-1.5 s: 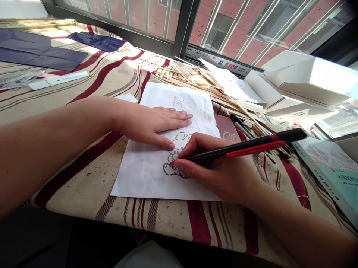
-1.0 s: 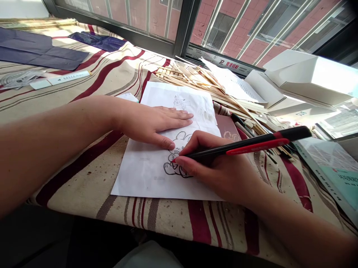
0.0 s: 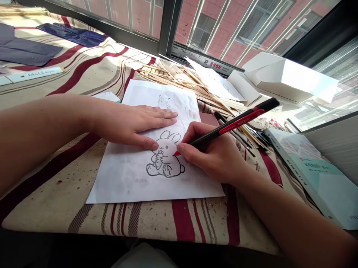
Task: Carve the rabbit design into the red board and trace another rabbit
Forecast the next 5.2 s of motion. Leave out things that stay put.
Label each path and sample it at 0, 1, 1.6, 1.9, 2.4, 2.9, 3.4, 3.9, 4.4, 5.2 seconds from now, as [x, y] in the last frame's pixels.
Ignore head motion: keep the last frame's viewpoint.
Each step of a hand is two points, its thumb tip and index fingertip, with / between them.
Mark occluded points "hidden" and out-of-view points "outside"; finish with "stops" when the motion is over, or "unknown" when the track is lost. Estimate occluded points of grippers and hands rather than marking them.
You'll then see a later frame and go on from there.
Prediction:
black and red pen: [228, 127] [231, 122] [230, 122] [228, 122] [229, 118] [231, 117] [232, 117] [229, 117] [231, 119] [217, 119]
right hand: [174, 148]/[186, 151] [179, 143]/[190, 148] [175, 139]/[188, 142] [175, 138]/[187, 141] [178, 135]/[189, 140] [179, 133]/[190, 138] [181, 130]/[192, 135] [181, 129]/[191, 134] [175, 128]/[186, 132] [166, 136]/[180, 136]

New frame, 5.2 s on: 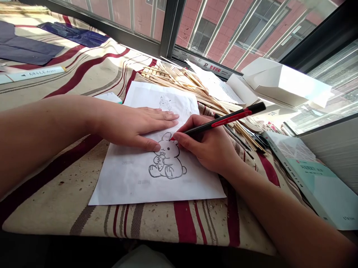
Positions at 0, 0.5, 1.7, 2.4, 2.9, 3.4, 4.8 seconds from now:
black and red pen: [218, 122] [221, 120] [230, 117] [231, 120] [229, 119] [230, 119] [223, 123]
right hand: [168, 137]/[182, 138] [173, 134]/[183, 135] [185, 128]/[193, 135] [186, 129]/[194, 135] [184, 128]/[194, 134] [184, 129]/[194, 134] [175, 136]/[186, 140]

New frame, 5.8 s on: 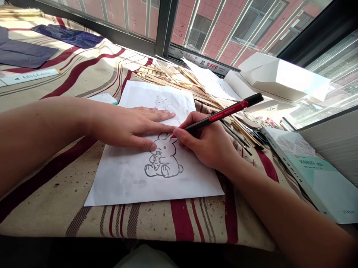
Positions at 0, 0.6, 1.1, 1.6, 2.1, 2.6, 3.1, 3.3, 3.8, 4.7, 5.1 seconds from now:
black and red pen: [218, 116] [220, 114] [220, 114] [220, 113] [228, 113] [207, 113] [207, 115] [208, 113] [210, 111] [209, 112] [205, 117]
left hand: [157, 150]/[174, 130] [159, 150]/[176, 129] [157, 149]/[175, 129] [158, 150]/[175, 129] [158, 150]/[176, 129] [159, 150]/[174, 126] [158, 137]/[174, 123] stops
right hand: [170, 131]/[182, 135] [175, 128]/[186, 133] [175, 127]/[186, 132] [176, 126]/[188, 132] [174, 127]/[190, 130] [164, 130]/[178, 130] [165, 134]/[177, 134] [166, 132]/[178, 132] [168, 126]/[179, 130] [163, 128]/[178, 129] [154, 131]/[173, 130]

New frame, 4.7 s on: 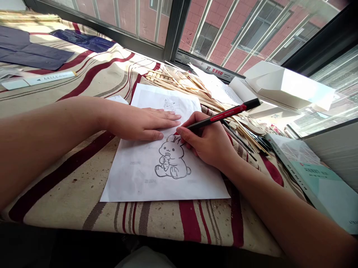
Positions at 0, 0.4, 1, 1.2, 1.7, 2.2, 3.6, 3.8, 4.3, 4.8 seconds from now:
black and red pen: [218, 118] [215, 122] [212, 124] [212, 125] [212, 126] [212, 126] [209, 129] stops
right hand: [172, 131]/[186, 132] [165, 133]/[183, 133] [163, 138]/[181, 137] [163, 140]/[181, 139] [162, 142]/[181, 140] [163, 142]/[181, 140] [158, 147]/[176, 143] [159, 148]/[175, 145] [158, 150]/[174, 146] [156, 153]/[172, 147]

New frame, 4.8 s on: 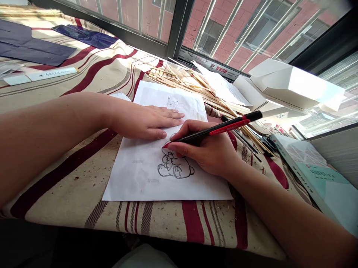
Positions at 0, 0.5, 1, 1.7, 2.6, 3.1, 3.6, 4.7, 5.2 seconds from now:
black and red pen: [214, 130] [214, 131] [217, 131] [216, 132] [217, 137] [218, 136] [221, 133] stops
left hand: [168, 136]/[183, 125] [169, 137]/[184, 123] [168, 137]/[183, 123] [168, 148]/[182, 124] stops
right hand: [160, 151]/[176, 145] [163, 154]/[176, 150] [168, 155]/[179, 153] [162, 160]/[177, 152] [161, 164]/[176, 158] [167, 169]/[178, 161] [169, 161]/[179, 157] [165, 162]/[180, 157] [165, 161]/[180, 156]

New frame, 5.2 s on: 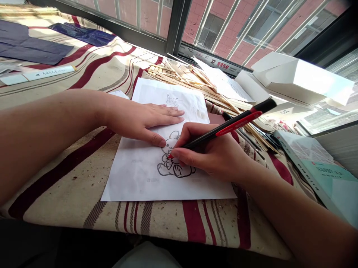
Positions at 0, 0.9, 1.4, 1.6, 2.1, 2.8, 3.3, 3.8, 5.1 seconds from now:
black and red pen: [223, 130] [221, 132] [226, 121] [220, 122] [220, 124] [221, 123] [220, 122] [232, 120] [228, 118]
right hand: [164, 160]/[180, 154] [165, 164]/[179, 157] [168, 142]/[187, 140] [165, 145]/[183, 142] [164, 148]/[182, 144] [163, 145]/[183, 142] [166, 143]/[184, 139] [177, 141]/[192, 141] [177, 141]/[191, 141]

